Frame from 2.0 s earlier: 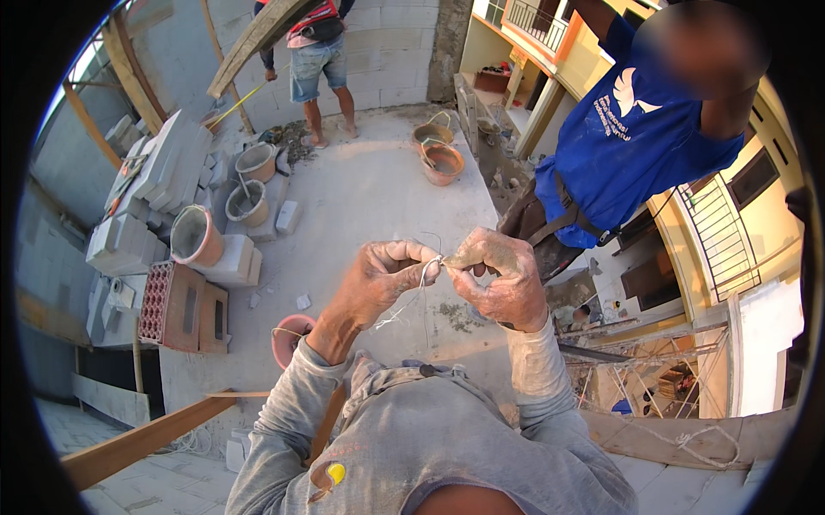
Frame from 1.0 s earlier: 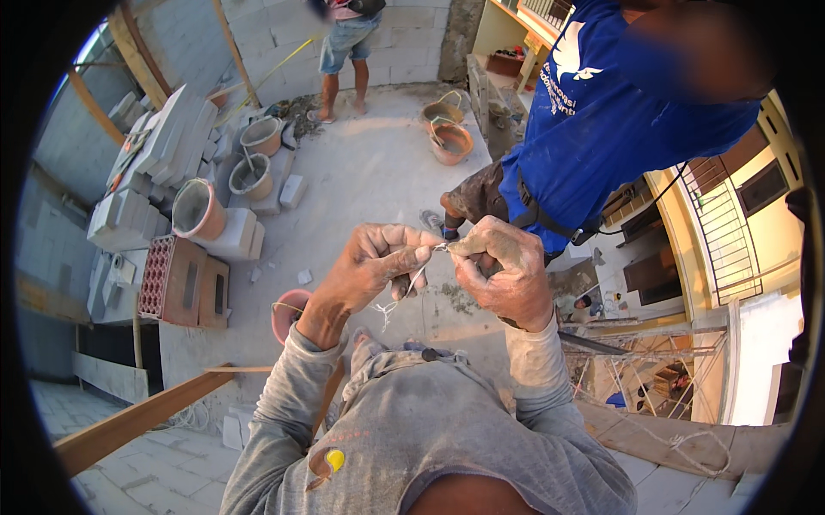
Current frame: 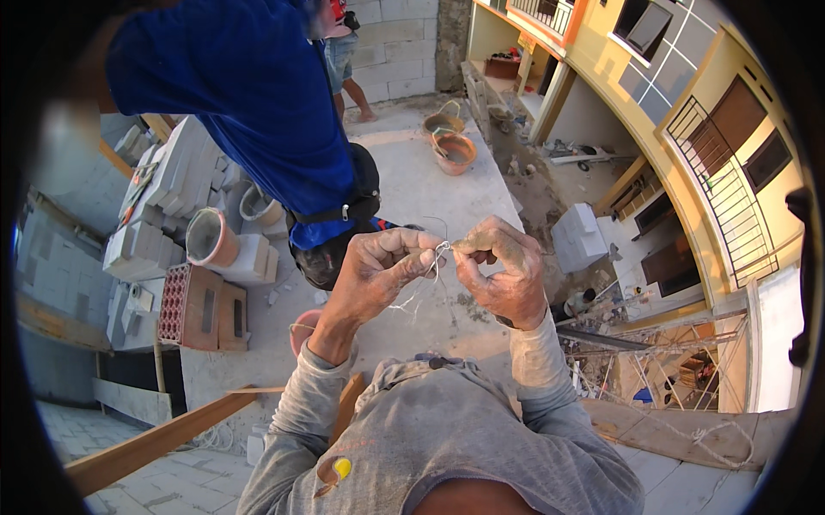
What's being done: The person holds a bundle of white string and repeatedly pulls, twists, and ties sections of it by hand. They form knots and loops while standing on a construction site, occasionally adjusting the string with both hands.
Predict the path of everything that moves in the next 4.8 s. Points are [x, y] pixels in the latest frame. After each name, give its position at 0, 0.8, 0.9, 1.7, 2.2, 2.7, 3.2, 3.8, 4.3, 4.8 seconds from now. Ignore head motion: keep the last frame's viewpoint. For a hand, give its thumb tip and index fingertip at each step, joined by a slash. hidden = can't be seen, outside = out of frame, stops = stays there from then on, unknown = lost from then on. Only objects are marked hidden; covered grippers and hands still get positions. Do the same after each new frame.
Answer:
white string: [437, 257] [438, 259] [440, 256] [431, 221] [433, 229] [436, 235] [440, 240] [454, 219] [461, 229] [452, 212]
left hand: [428, 250]/[436, 241] [432, 243]/[433, 259] [436, 244]/[435, 261] [398, 239]/[392, 230] [426, 231]/[427, 228] [425, 222]/[426, 220] [429, 246]/[426, 240] [454, 222]/[453, 222] [458, 221]/[459, 225] [437, 221]/[439, 225]
right hand: [459, 253]/[464, 246] [457, 252]/[458, 245] [460, 246]/[462, 241] [457, 224]/[463, 223] [450, 228]/[453, 225] [451, 232]/[455, 226] [475, 223]/[482, 219] [471, 226]/[479, 226] [476, 228]/[484, 228] [476, 212]/[485, 213]

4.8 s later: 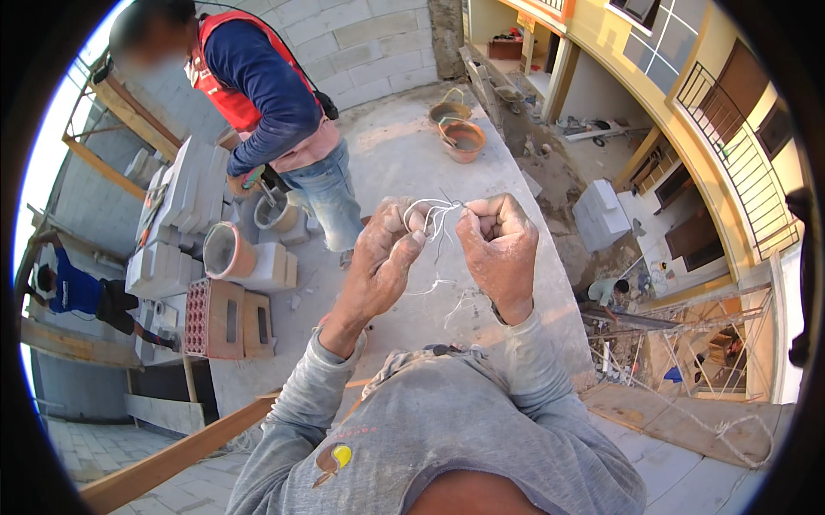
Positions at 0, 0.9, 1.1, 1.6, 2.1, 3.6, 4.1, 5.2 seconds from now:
white string: [434, 219] [418, 225] [419, 233] [422, 214] [407, 164] [394, 202] [399, 220] [240, 256]
left hand: [416, 232]/[421, 234] [394, 213]/[411, 214] [420, 221]/[431, 228] [397, 222]/[408, 228] [354, 169]/[369, 174] [387, 191]/[388, 167] [394, 183]/[402, 194] [223, 253]/[240, 253]
right hand: [462, 215]/[471, 215] [447, 217]/[451, 220] [442, 213]/[447, 214] [459, 192]/[463, 197] [462, 137]/[467, 142] [423, 162]/[425, 166] [427, 195]/[433, 190] [591, 179]/[590, 176]

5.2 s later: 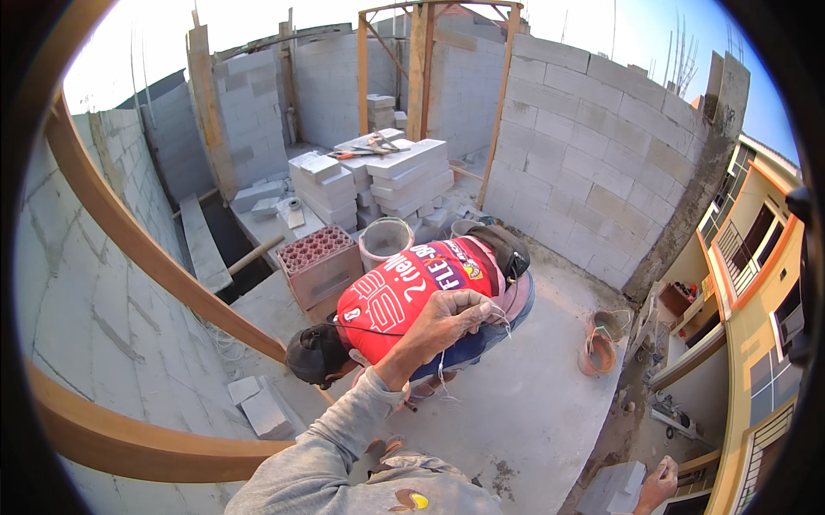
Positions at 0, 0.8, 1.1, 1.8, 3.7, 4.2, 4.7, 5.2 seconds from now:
white string: [496, 319] [545, 366] [527, 348] [499, 441] [522, 190] [493, 224] [516, 173] [522, 208]
left hand: [490, 303]/[495, 315] [503, 317]/[498, 318] [406, 240]/[406, 237] [490, 297]/[485, 296] [539, 164]/[528, 168] [433, 182]/[426, 189] [480, 165]/[473, 173] [505, 168]/[497, 171]
right hand: [666, 461]/[667, 458] [703, 379]/[692, 376] [766, 376]/[762, 372] [679, 463]/[702, 446] [586, 185]/[577, 191] [685, 218]/[693, 225] [620, 182]/[612, 184] [611, 207]/[604, 194]

